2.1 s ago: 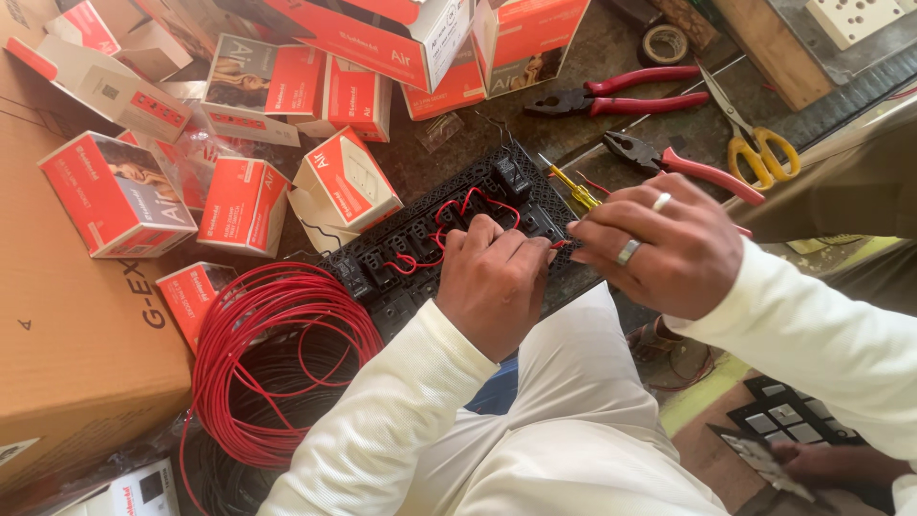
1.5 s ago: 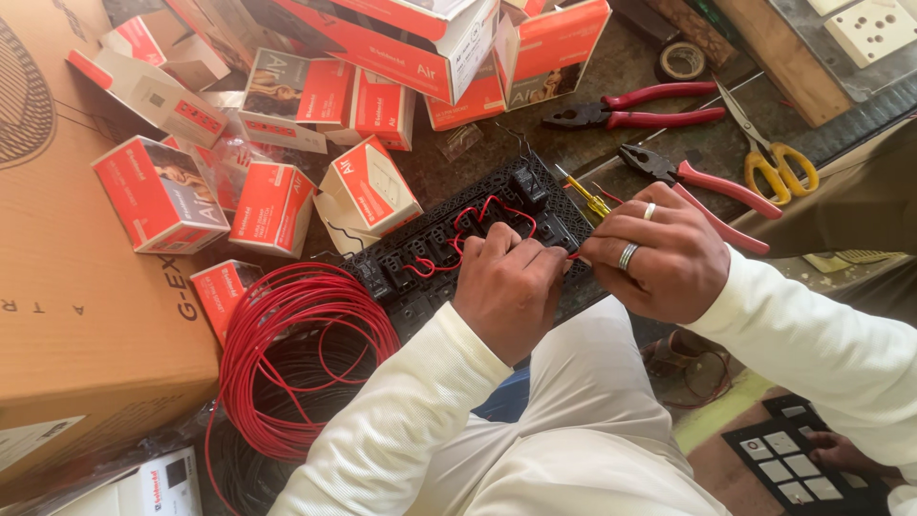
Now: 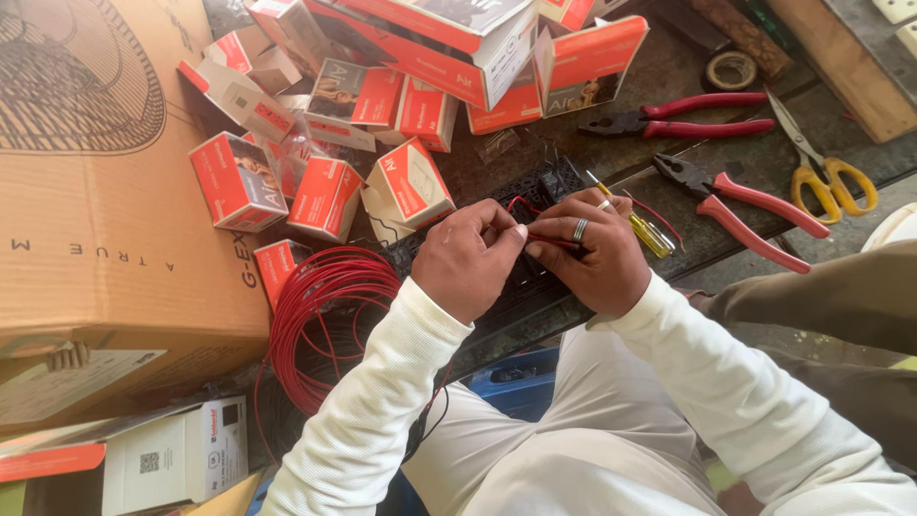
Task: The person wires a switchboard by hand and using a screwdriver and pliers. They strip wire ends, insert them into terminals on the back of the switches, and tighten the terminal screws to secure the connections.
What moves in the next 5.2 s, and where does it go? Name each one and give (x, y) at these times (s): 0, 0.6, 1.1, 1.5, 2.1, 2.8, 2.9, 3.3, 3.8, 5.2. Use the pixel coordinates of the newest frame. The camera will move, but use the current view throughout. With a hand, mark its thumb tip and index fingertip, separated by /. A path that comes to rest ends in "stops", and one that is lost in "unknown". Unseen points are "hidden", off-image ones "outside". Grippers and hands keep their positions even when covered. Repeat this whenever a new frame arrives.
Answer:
yellow-handled screwdriver: (646, 232) (646, 232) (646, 232) (646, 232) (646, 232) (625, 227) (616, 229) (449, 240) (452, 246) (479, 252)
short red jumper wire: (533, 236) (515, 238) (517, 228) (527, 241) (527, 253) (518, 236) (505, 246) (524, 259) stops
left hand: (521, 229)/(508, 237) (505, 242)/(499, 237) (491, 235)/(486, 231) (500, 256)/(499, 233) (505, 265)/(502, 241) (742, 265)/(753, 256) (774, 247)/(793, 243) (480, 207)/(445, 167) (464, 238)/(433, 205) (486, 254)/(435, 247)
right hand: (530, 253)/(532, 239) (529, 250)/(529, 241) (525, 247)/(538, 208) (521, 263)/(524, 241) (519, 263)/(525, 240) (529, 254)/(528, 235) (524, 263)/(522, 243) (520, 270)/(522, 248) (518, 263)/(521, 241) (518, 266)/(518, 241)

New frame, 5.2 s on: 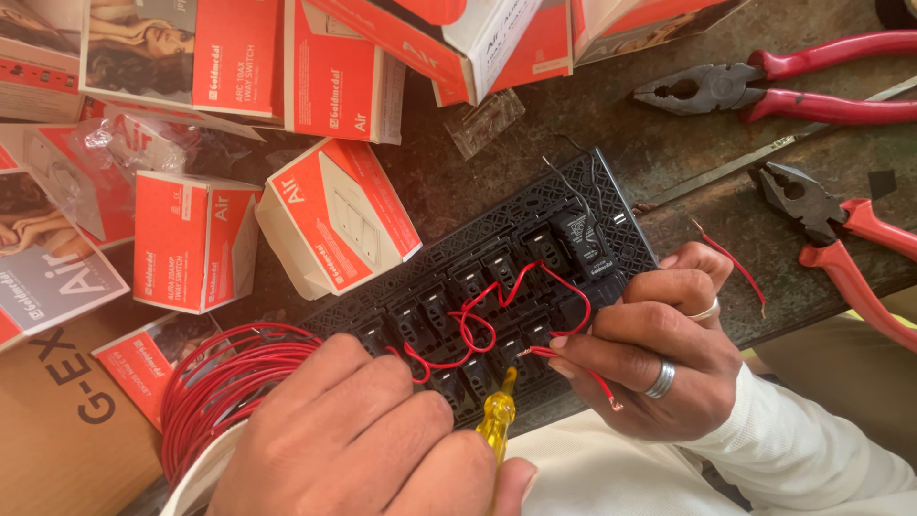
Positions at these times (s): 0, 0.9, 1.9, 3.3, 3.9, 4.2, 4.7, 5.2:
yellow-handled screwdriver: (499, 413) (511, 405) (545, 405) hidden hidden (553, 429) (552, 395) (526, 408)
short red jumper wire: (576, 365) (568, 358) (553, 323) (562, 322) (556, 321) stops
left hand: (519, 462)/(420, 478) (485, 429)/(464, 463) (542, 484)/(541, 430) (607, 498)/(581, 474) outside/(611, 475) (609, 512)/(535, 493) (566, 478)/(600, 433) (519, 509)/(558, 471)
right hand: (550, 354)/(560, 344) (547, 348)/(554, 340) (560, 341)/(576, 342) (566, 344)/(580, 338) (568, 338)/(575, 331) (564, 341)/(575, 337) (561, 341)/(574, 333) (559, 341)/(568, 334)

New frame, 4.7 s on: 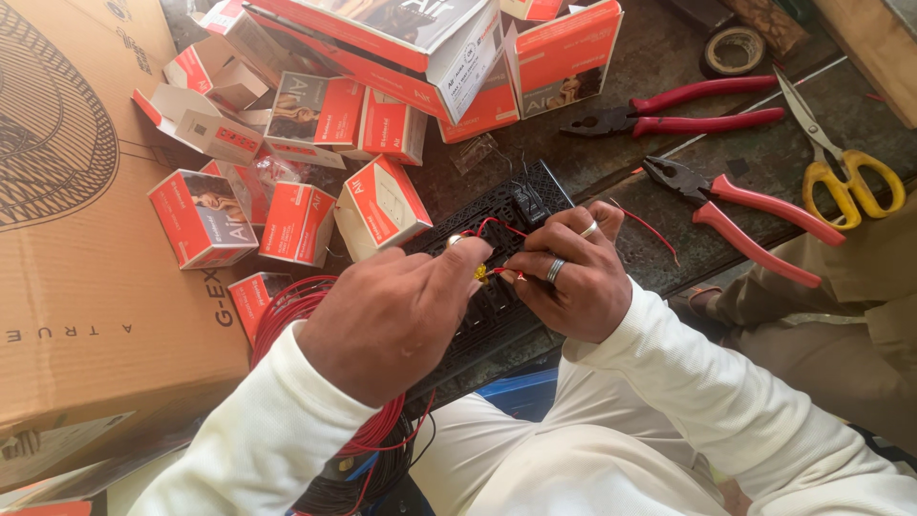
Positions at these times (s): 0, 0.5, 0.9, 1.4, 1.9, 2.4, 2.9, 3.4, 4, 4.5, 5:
yellow-handled screwdriver: (480, 271) (460, 269) (468, 284) (488, 260) (470, 245) (459, 226) (454, 254) (481, 275) (464, 264) (479, 276) (469, 255)
short red jumper wire: (504, 272) (505, 273) (506, 272) (511, 271) (519, 261) (499, 254) stops
left hand: (477, 292)/(482, 248) (439, 283)/(452, 248) (448, 314)/(454, 276) (477, 281)/(476, 231) (457, 269)/(451, 214) (454, 299)/(440, 268) (467, 307)/(452, 266) (472, 308)/(454, 264) (470, 306)/(458, 267) stops
right hand: (510, 281)/(512, 265) (509, 282)/(509, 267) (510, 281)/(510, 268) (509, 278)/(511, 265) (506, 283)/(512, 240) (462, 260)/(470, 206) (493, 302)/(442, 249) (514, 318)/(492, 275) (496, 306)/(473, 272) (493, 327)/(503, 287) (489, 294)/(479, 264)

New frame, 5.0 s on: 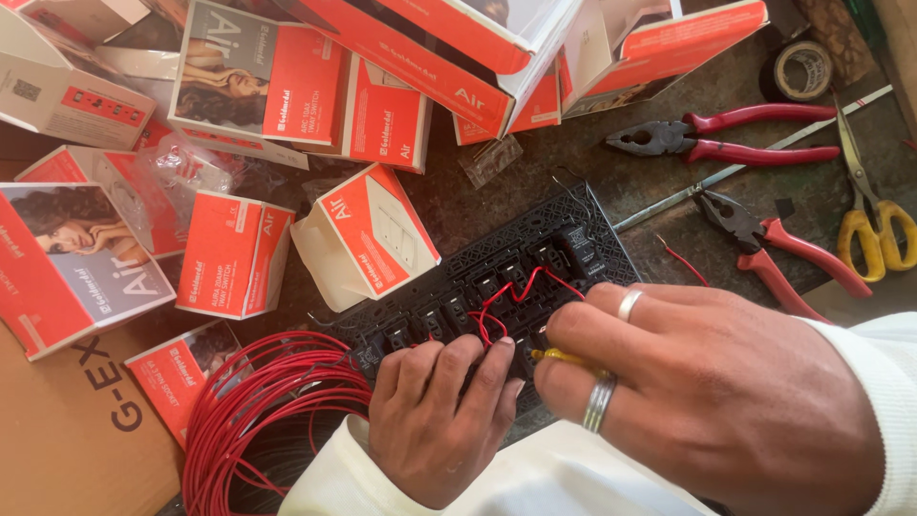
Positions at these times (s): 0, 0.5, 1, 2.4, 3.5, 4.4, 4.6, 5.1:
yellow-handled screwdriver: (560, 357) (570, 349) hidden hidden (538, 456) (527, 411) (534, 411) (518, 427)
short red jumper wire: (563, 324) (563, 324) (563, 324) (480, 381) hidden (568, 332) (552, 342) (561, 336)
left hand: (512, 382)/(506, 337) (511, 380)/(504, 334) (508, 375)/(503, 333) (499, 383)/(504, 360) (533, 399)/(503, 332) (553, 391)/(510, 373) (563, 418)/(518, 402) (536, 452)/(492, 408)
right hand: (606, 430)/(587, 382) (593, 425)/(577, 363) (587, 404)/(560, 347) (528, 407)/(525, 351) (568, 510)/(501, 372) (564, 349)/(577, 328) (568, 353)/(571, 341) (580, 350)/(584, 342)

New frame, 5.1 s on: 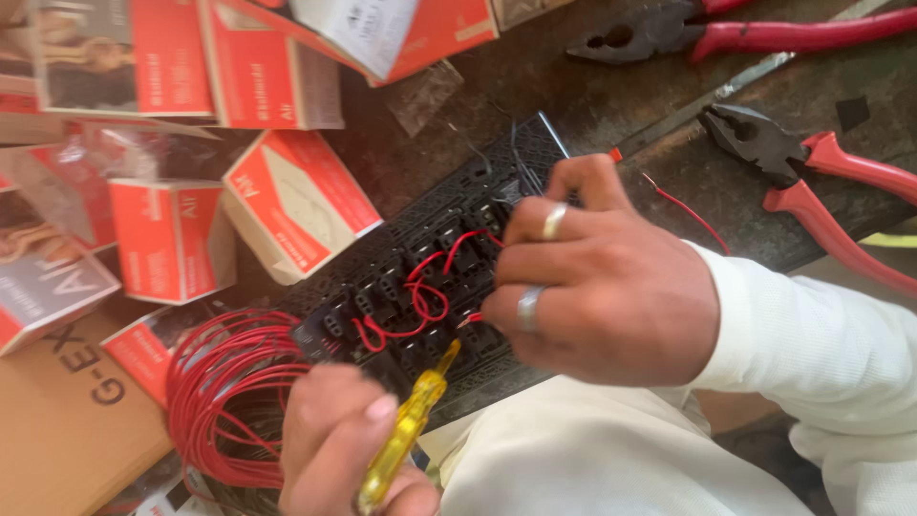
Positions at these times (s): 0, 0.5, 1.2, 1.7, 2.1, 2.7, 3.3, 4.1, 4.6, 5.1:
yellow-handled screwdriver: (410, 420) (395, 426) (390, 414) (419, 413) (389, 401) (406, 430) (420, 431) (408, 467) (399, 456) (381, 413)
short red jumper wire: (474, 317) (471, 326) (481, 323) (484, 326) (509, 328) (496, 322) (487, 324) (434, 304) (437, 301) (441, 298)
left hand: (431, 445)/(377, 402) (452, 345)/(435, 331) (461, 339)/(452, 332) (469, 341)/(457, 349) (467, 336)/(463, 342) (461, 348)/(438, 333) (468, 360)/(434, 336) (450, 402)/(416, 417) (453, 374)/(423, 399) (413, 387)/(372, 368)
right hand: (515, 326)/(510, 320) (503, 332)/(501, 332) (492, 334)/(504, 324) (492, 325)/(499, 325) (501, 333)/(494, 321) (491, 326)/(496, 320) (494, 329)/(492, 324) (531, 304)/(530, 300) (492, 340)/(498, 314) (521, 310)/(524, 306)

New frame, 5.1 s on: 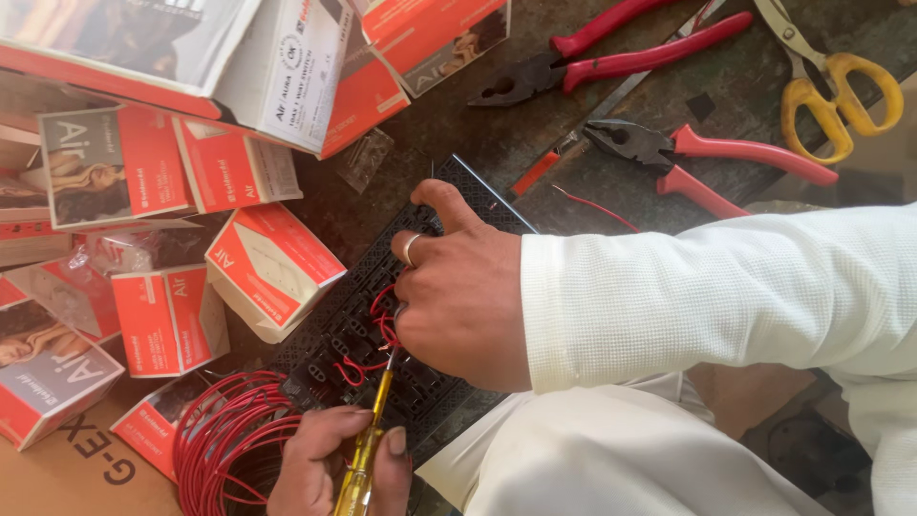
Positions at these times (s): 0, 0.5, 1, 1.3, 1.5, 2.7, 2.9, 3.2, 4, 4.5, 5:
yellow-handled screwdriver: (364, 456) (356, 456) (353, 459) (351, 459) (353, 455) (388, 450) (385, 455) (389, 447) (341, 397) (389, 360) (400, 354)
short red jumper wire: (390, 335) (390, 328) (389, 321) (389, 316) (389, 314) (389, 335) (377, 354) (399, 351) (419, 329) (425, 344) (430, 346)
left hand: (392, 427)/(352, 414) (383, 417)/(342, 408) (380, 425)/(339, 418) (378, 430)/(337, 420) (382, 429)/(343, 415) (418, 412)/(388, 395) (417, 414)/(388, 395) (421, 408)/(394, 393) (358, 378)/(362, 366) (400, 357)/(402, 345) (414, 354)/(407, 348)
right hand: (463, 335)/(466, 331) (428, 342)/(445, 335) (436, 339)/(454, 330) (439, 330)/(456, 327) (449, 318)/(457, 318) (439, 343)/(430, 334) (434, 349)/(430, 345) (454, 343)/(421, 340) (440, 338)/(427, 325) (444, 349)/(432, 341) (441, 350)/(428, 336)

